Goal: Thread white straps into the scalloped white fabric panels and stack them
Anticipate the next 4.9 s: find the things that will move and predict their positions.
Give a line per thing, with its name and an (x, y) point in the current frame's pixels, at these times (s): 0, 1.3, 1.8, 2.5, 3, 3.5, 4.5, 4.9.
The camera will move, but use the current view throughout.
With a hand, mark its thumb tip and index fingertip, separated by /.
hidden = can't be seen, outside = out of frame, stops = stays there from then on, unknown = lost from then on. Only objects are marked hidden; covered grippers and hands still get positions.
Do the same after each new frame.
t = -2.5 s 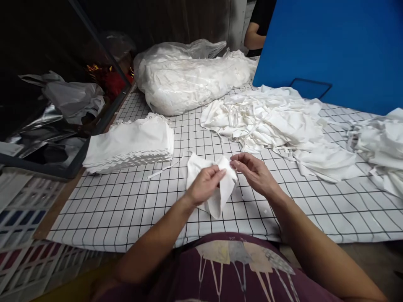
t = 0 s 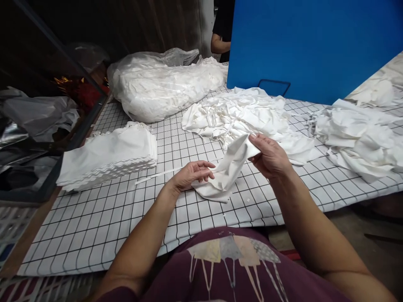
white scalloped fabric panel with straps: (225, 172) (235, 179) (217, 182) (218, 196) (222, 196) (210, 72) (217, 186) (217, 185)
left hand: (212, 174)/(216, 170) (179, 175)/(178, 177) (174, 174)/(169, 178) (168, 182)/(161, 188) (180, 193)/(173, 194) (108, 75)/(129, 64) (190, 197)/(188, 182) (218, 191)/(218, 180)
right hand: (247, 134)/(249, 142) (284, 145)/(289, 150) (264, 161)/(269, 166) (271, 176)/(272, 181) (258, 179)/(266, 184) unknown

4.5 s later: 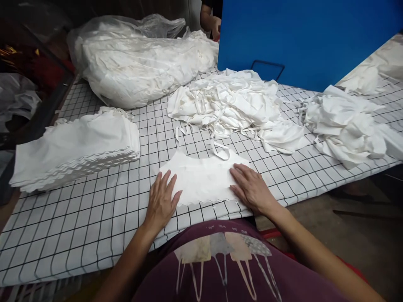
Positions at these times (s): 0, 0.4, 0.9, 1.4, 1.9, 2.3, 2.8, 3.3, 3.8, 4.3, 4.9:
left hand: (178, 191)/(176, 176) (207, 183)/(208, 172) (236, 176)/(237, 164) (237, 175)/(239, 161) (237, 172)/(239, 159) (233, 167)/(237, 158) (234, 166)/(237, 164) (233, 167)/(239, 162) (234, 169)/(239, 156) (223, 158)/(223, 157) (225, 167)/(222, 164)
right hand: (236, 183)/(235, 168) (229, 161)/(230, 155) (217, 139)/(225, 142) (229, 106)/(232, 114) (258, 142)/(246, 147) (247, 166)/(240, 167) (231, 156)/(241, 163) (275, 208)/(266, 213) (264, 172)/(258, 173) (231, 154)/(230, 153) (227, 159)/(228, 158)

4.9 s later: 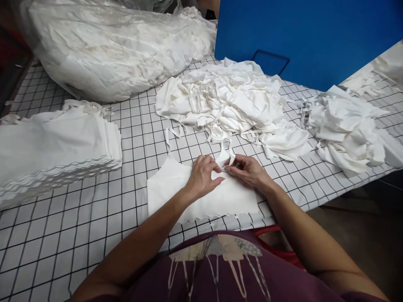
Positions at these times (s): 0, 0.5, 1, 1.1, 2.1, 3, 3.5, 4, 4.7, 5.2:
left hand: (223, 178)/(220, 174) (223, 176)/(219, 177) (223, 176)/(219, 177) (223, 176)/(219, 177) (224, 175)/(219, 167) (230, 192)/(233, 176) (231, 194)/(235, 176) (231, 195)/(235, 178) (188, 197)/(191, 177) (188, 196)/(191, 179)
right hand: (226, 170)/(227, 168) (228, 172)/(233, 173) (229, 174)/(233, 174) (229, 174)/(233, 174) (232, 164)/(230, 152) (222, 143)/(231, 147) (213, 129)/(217, 127) (217, 123)/(222, 128) (165, 132)/(161, 133) (181, 172)/(195, 172)

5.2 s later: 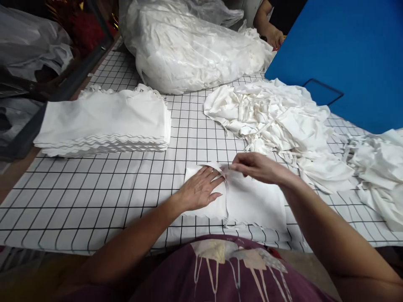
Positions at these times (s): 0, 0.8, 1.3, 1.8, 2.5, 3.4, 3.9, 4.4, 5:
left hand: (221, 194)/(226, 179) (221, 194)/(227, 180) (220, 194)/(228, 178) (219, 182)/(223, 171) (207, 162)/(208, 165) (217, 178)/(214, 173) (217, 178)/(214, 177) stops
right hand: (231, 169)/(239, 173) (304, 255)/(287, 252) (248, 130)/(236, 133) (211, 143)/(215, 148) (211, 147)/(214, 149) (240, 139)/(239, 141) (218, 173)/(219, 174) stops

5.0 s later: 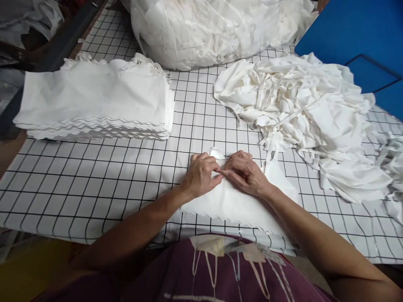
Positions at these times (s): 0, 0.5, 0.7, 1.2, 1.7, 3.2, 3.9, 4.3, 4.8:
white scalloped fabric panel with straps: hidden hidden hidden hidden hidden hidden hidden (296, 116) (367, 127)
left hand: (222, 173)/(217, 176) (222, 173)/(218, 175) (223, 173)/(218, 175) (224, 175)/(219, 175) (224, 176)/(219, 174) (228, 180)/(231, 157) (275, 121)/(268, 113) (291, 108)/(286, 112) (301, 143)/(296, 147)
right hand: (225, 172)/(226, 174) (225, 172)/(225, 174) (224, 172)/(225, 174) (228, 174)/(228, 175) (228, 164)/(232, 167) (244, 195)/(243, 168) (294, 115)/(300, 110) (322, 108)/(328, 95) outside

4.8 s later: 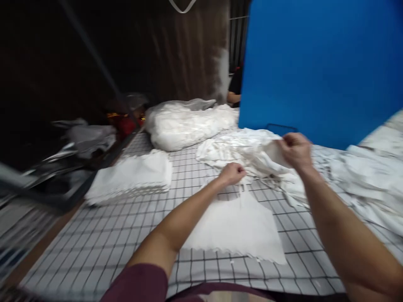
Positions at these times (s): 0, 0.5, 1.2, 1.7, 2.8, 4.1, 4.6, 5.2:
white scalloped fabric panel with straps: (268, 158) (273, 186) (233, 251) (225, 236) (226, 259) (227, 248) (212, 214) (211, 271)
left hand: (244, 174)/(244, 176) (292, 224)/(282, 198) (207, 233)/(207, 238) (166, 223)/(162, 229) (191, 253)/(191, 245) (198, 231)/(194, 227) (145, 216)/(150, 205) (161, 296)/(163, 267)
right hand: (277, 139)/(278, 142) (275, 161)/(272, 157) (251, 224)/(252, 222) (256, 225)/(257, 225) (264, 275)/(257, 265) (265, 209)/(263, 206) (275, 202)/(275, 198) (265, 286)/(267, 272)

